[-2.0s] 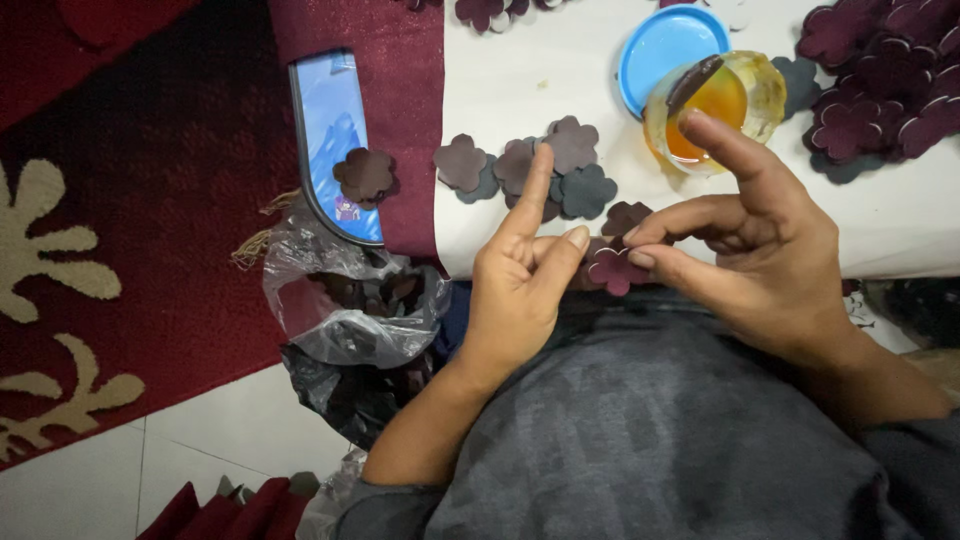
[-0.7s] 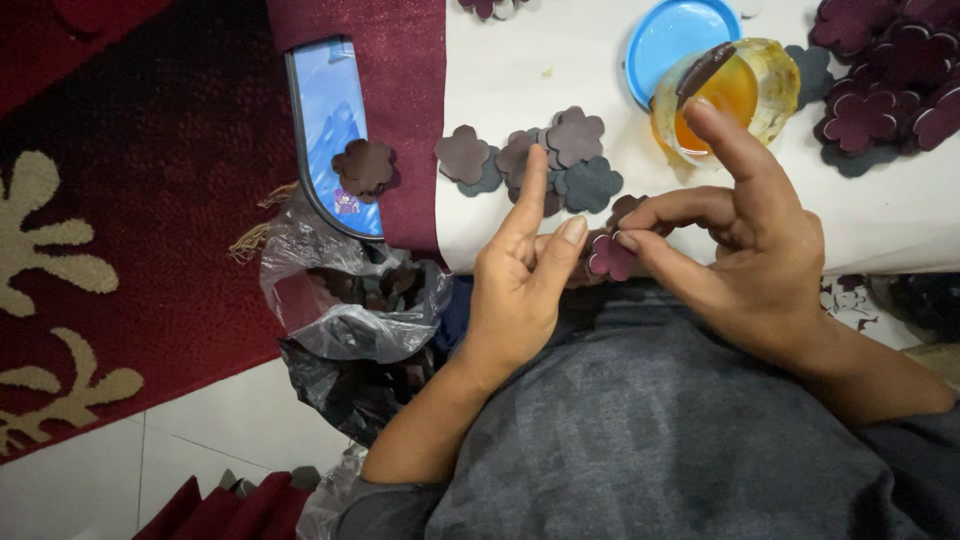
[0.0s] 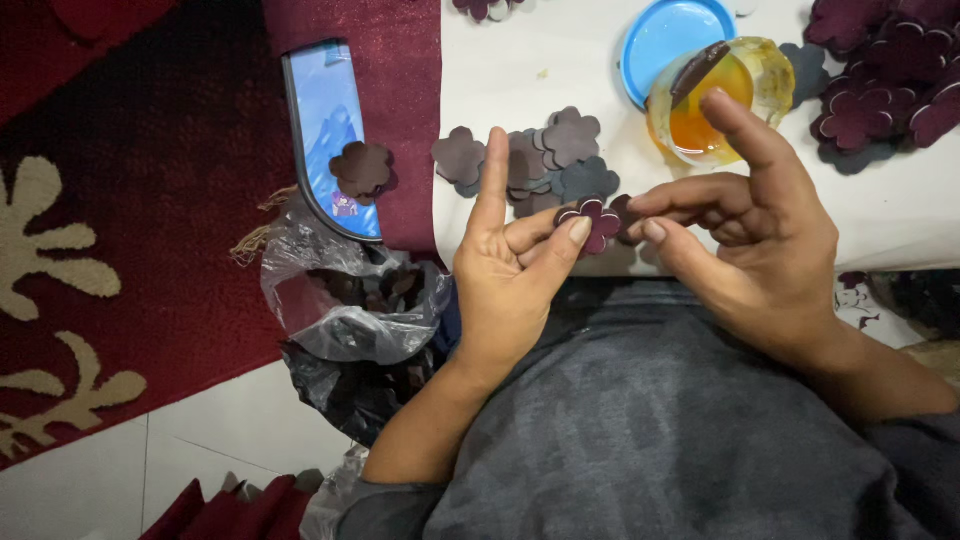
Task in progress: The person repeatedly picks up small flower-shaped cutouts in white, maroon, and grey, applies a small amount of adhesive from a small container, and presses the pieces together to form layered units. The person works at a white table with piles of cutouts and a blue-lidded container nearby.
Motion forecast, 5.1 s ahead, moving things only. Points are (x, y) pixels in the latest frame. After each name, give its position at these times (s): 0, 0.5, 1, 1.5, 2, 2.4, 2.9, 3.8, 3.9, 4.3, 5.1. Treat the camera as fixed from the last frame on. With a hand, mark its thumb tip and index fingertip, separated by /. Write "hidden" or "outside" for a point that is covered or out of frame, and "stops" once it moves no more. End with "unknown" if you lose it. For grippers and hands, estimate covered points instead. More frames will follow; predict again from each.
maroon flower cutout with white back: (591, 226) (600, 229) (596, 236) (596, 229) (590, 243) (719, 206) (731, 178) (715, 167) (711, 167) (672, 198) (599, 249)
brown flower cutout: hidden hidden hidden hidden hidden (571, 221) (532, 197) (456, 150) stops
left hand: (578, 223)/(494, 135) (583, 227)/(505, 141) (588, 230)/(505, 140) (584, 226)/(500, 146) (578, 230)/(501, 149) (551, 206)/(496, 135) (585, 184)/(573, 155) (480, 177)/(427, 122) (483, 177)/(422, 120) (490, 190)/(431, 133) (525, 186)/(517, 164)
right hand: (655, 233)/(716, 99) (642, 244)/(699, 101) (642, 241)/(702, 105) (621, 243)/(712, 129) (611, 248)/(633, 206) (732, 217)/(895, 105) (757, 199)/(927, 89) (751, 182)/(882, 78) (746, 180)/(871, 76) (706, 208)/(799, 104) (620, 244)/(631, 150)

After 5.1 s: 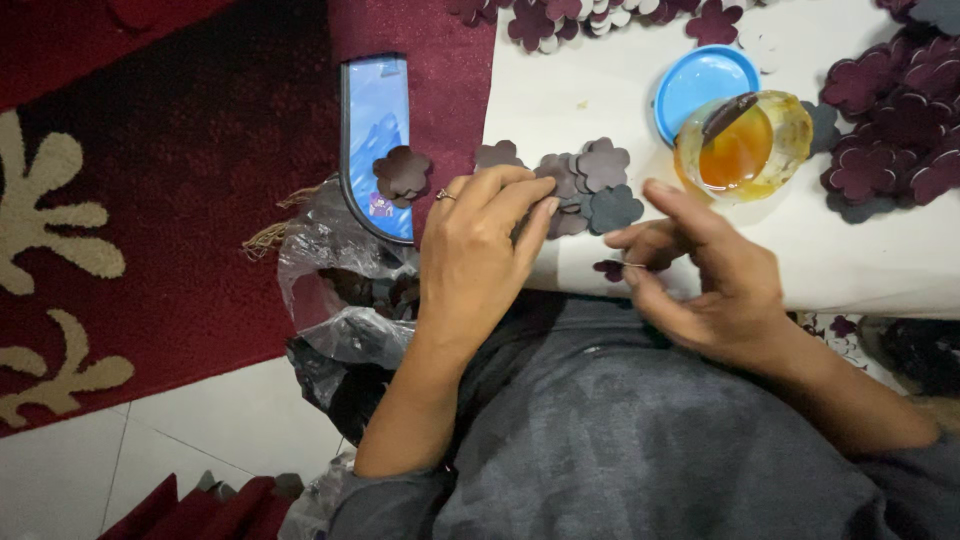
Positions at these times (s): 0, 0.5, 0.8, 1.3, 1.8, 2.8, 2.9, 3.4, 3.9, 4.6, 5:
maroon flower cutout with white back: (615, 270) (586, 240) (585, 241) (583, 240) (605, 250) (614, 262) (611, 257) (620, 255) (628, 249) (633, 258) (632, 271)
brown flower cutout: (557, 177) (557, 177) (553, 179) (481, 105) (539, 179) (576, 188) stops
left hand: (550, 205)/(544, 183) (556, 201)/(546, 195) (557, 188)/(543, 186) (467, 125)/(469, 120) (536, 201)/(475, 132) (607, 271)/(612, 250) (605, 271)/(610, 243) (596, 266)/(598, 246) (606, 267)/(596, 212) (603, 254)/(589, 187) (595, 264)/(585, 209)
right hand: (633, 269)/(655, 180) (588, 247)/(576, 160) (590, 246)/(576, 157) (589, 238)/(582, 146) (625, 253)/(671, 140) (691, 218)/(741, 167) (691, 212)/(737, 165) (683, 218)/(730, 170) (691, 271)/(733, 248) (675, 272)/(650, 247) (699, 256)/(704, 244)

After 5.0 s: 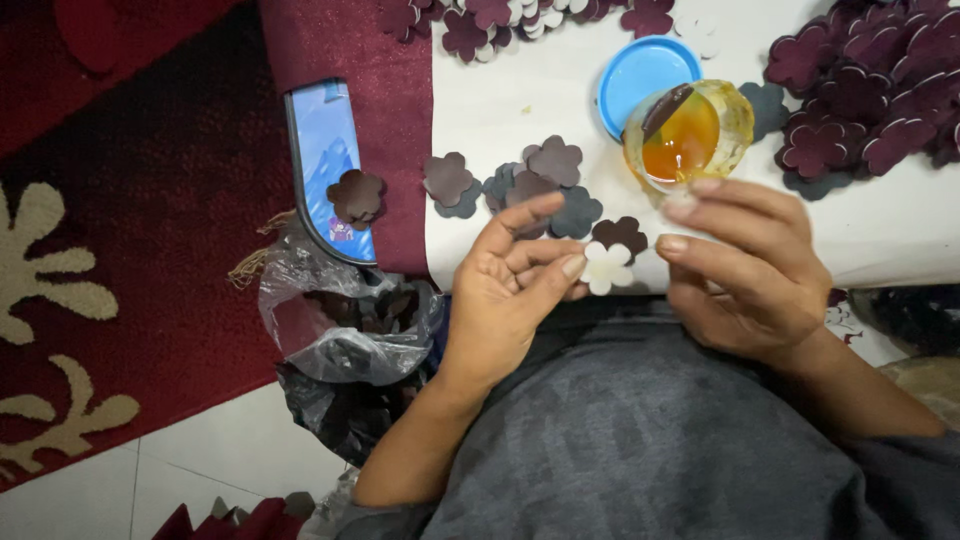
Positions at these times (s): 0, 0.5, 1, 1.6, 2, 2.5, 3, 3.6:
maroon flower cutout with white back: (606, 267) (602, 306) (611, 276) (627, 270) (617, 289) (610, 290) stops
brown flower cutout: (531, 192) (531, 192) (531, 192) (547, 240) (576, 264) (589, 278) (587, 277) (581, 287)
left hand: (568, 264)/(554, 209) (581, 285)/(570, 272) (530, 202)/(507, 176) (527, 241)/(518, 241) (555, 253)/(545, 241) (578, 277)/(579, 225) (571, 273)/(580, 209) (569, 274)/(573, 203)
right hand: (670, 247)/(668, 236) (623, 305)/(644, 260) (642, 279)/(666, 231) (660, 269)/(673, 190) (650, 284)/(648, 198) (642, 277)/(627, 187) (637, 268)/(618, 181) (628, 268)/(611, 182)

